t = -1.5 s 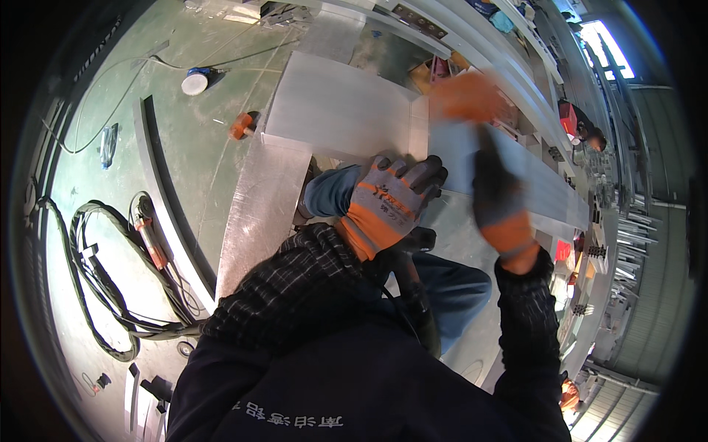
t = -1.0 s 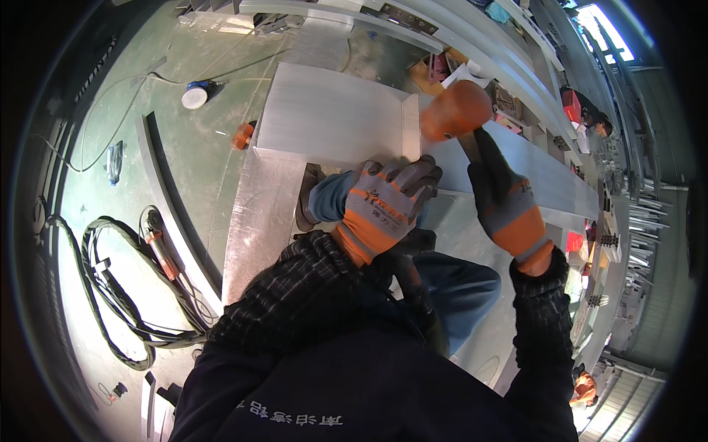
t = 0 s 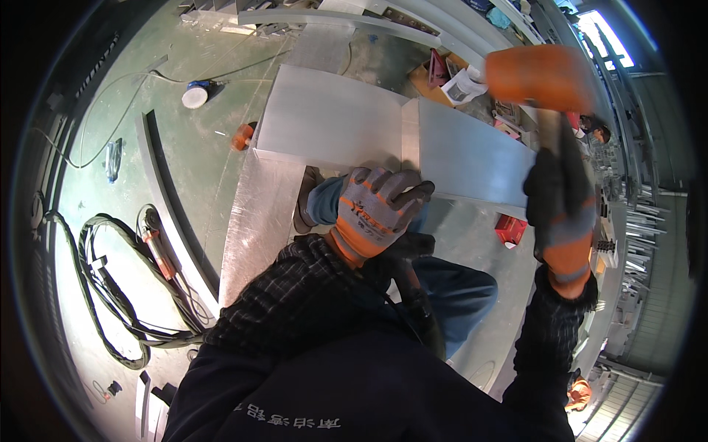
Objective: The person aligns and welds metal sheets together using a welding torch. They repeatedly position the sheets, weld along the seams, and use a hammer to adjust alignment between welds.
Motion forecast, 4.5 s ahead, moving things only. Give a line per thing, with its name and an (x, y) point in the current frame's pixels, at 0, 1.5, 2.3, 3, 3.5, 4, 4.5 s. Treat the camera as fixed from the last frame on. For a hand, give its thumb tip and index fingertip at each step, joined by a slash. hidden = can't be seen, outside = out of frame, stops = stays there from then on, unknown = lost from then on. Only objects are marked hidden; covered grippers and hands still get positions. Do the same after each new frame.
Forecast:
orange mallet with wooden handle: (544, 99) (496, 114) hidden hidden hidden hidden hidden
black welding torch gun: (405, 249) (405, 249) (359, 242) (394, 250) (438, 279) (568, 233) (522, 177)
left hand: (410, 205)/(423, 192) (407, 199)/(424, 186) (412, 199)/(420, 149) (406, 249)/(417, 211) (459, 311)/(481, 283) (476, 320)/(483, 272) (460, 254)/(473, 229)
right hand: (534, 165)/(540, 125) (501, 171)/(505, 138) (384, 270)/(378, 264) (421, 293)/(412, 281) (438, 303)/(422, 276) (524, 308)/(546, 278) (523, 239)/(500, 231)

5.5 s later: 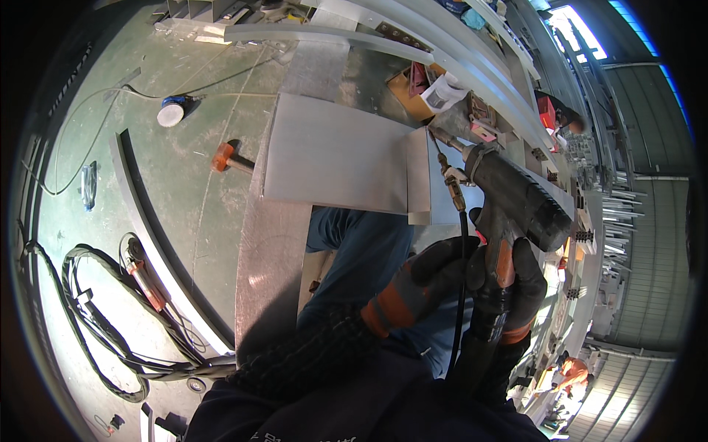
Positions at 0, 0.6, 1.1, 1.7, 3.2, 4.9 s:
black welding torch gun: (512, 200) (512, 199) (510, 205) (511, 216) (509, 247) (509, 275)
left hand: (454, 273)/(467, 246) (454, 270)/(468, 245) (456, 273)/(469, 251) (451, 272)/(463, 253) (451, 254)/(464, 245) (451, 266)/(460, 251)
right hand: (521, 251)/(491, 251) (505, 258)/(494, 239) (517, 259)/(492, 248) (511, 269)/(493, 255) (526, 280)/(485, 285) (518, 310)/(493, 290)

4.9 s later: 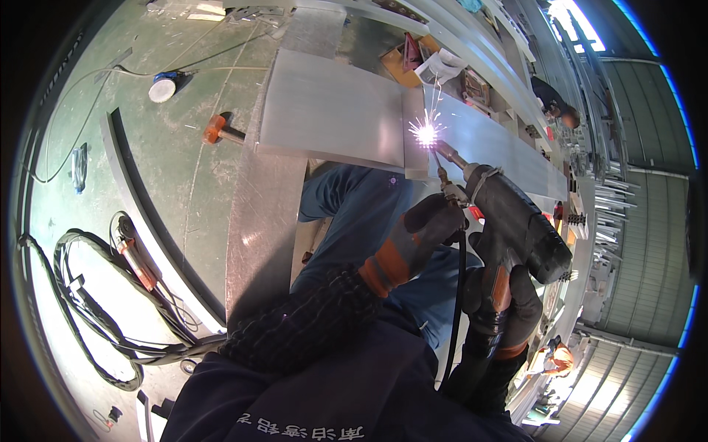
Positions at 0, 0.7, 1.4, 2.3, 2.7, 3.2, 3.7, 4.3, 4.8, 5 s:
black welding torch gun: (513, 224) (514, 237) (510, 249) (502, 267) (545, 245) (533, 153) (522, 144) (519, 147) (519, 154) (527, 157)
left hand: (451, 220)/(459, 208) (455, 229)/(460, 223) (457, 241)/(458, 238) (450, 253)/(459, 240) (456, 267)/(472, 236) (467, 252)/(476, 196) (460, 243)/(470, 190) (456, 243)/(465, 194) (452, 242)/(465, 209) (458, 240)/(464, 208)
right hand: (521, 269)/(494, 250) (514, 287)/(501, 263) (508, 303)/(496, 274) (484, 322)/(487, 303) (543, 295)/(530, 272) (549, 205)/(510, 205) (528, 202)/(504, 193) (539, 191)/(495, 194) (543, 201)/(499, 192) (517, 219)/(515, 194)

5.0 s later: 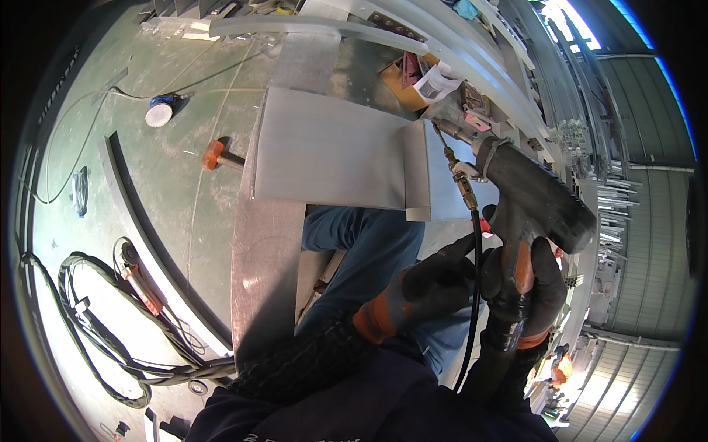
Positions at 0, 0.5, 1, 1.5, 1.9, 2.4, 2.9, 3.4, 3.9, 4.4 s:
black welding torch gun: (531, 196) (523, 189) (519, 192) (520, 200) (532, 247) (520, 270) (512, 282) (509, 285) stops
left hand: (459, 280)/(466, 244) (454, 290)/(472, 249) (452, 283)/(465, 266) (444, 274)/(460, 252) (450, 280)/(465, 251) (446, 274)/(458, 265) (447, 273)/(456, 274) (448, 278)/(453, 271) (446, 279)/(455, 278) (447, 278)/(458, 273)
right hand: (517, 269)/(517, 240) (518, 263)/(506, 242) (522, 261)/(499, 248) (527, 263)/(493, 256) (536, 298)/(520, 269) (530, 317)/(515, 283) (504, 332)/(505, 312) (516, 336)/(504, 310) (494, 341)/(494, 320) (512, 339)/(500, 313)

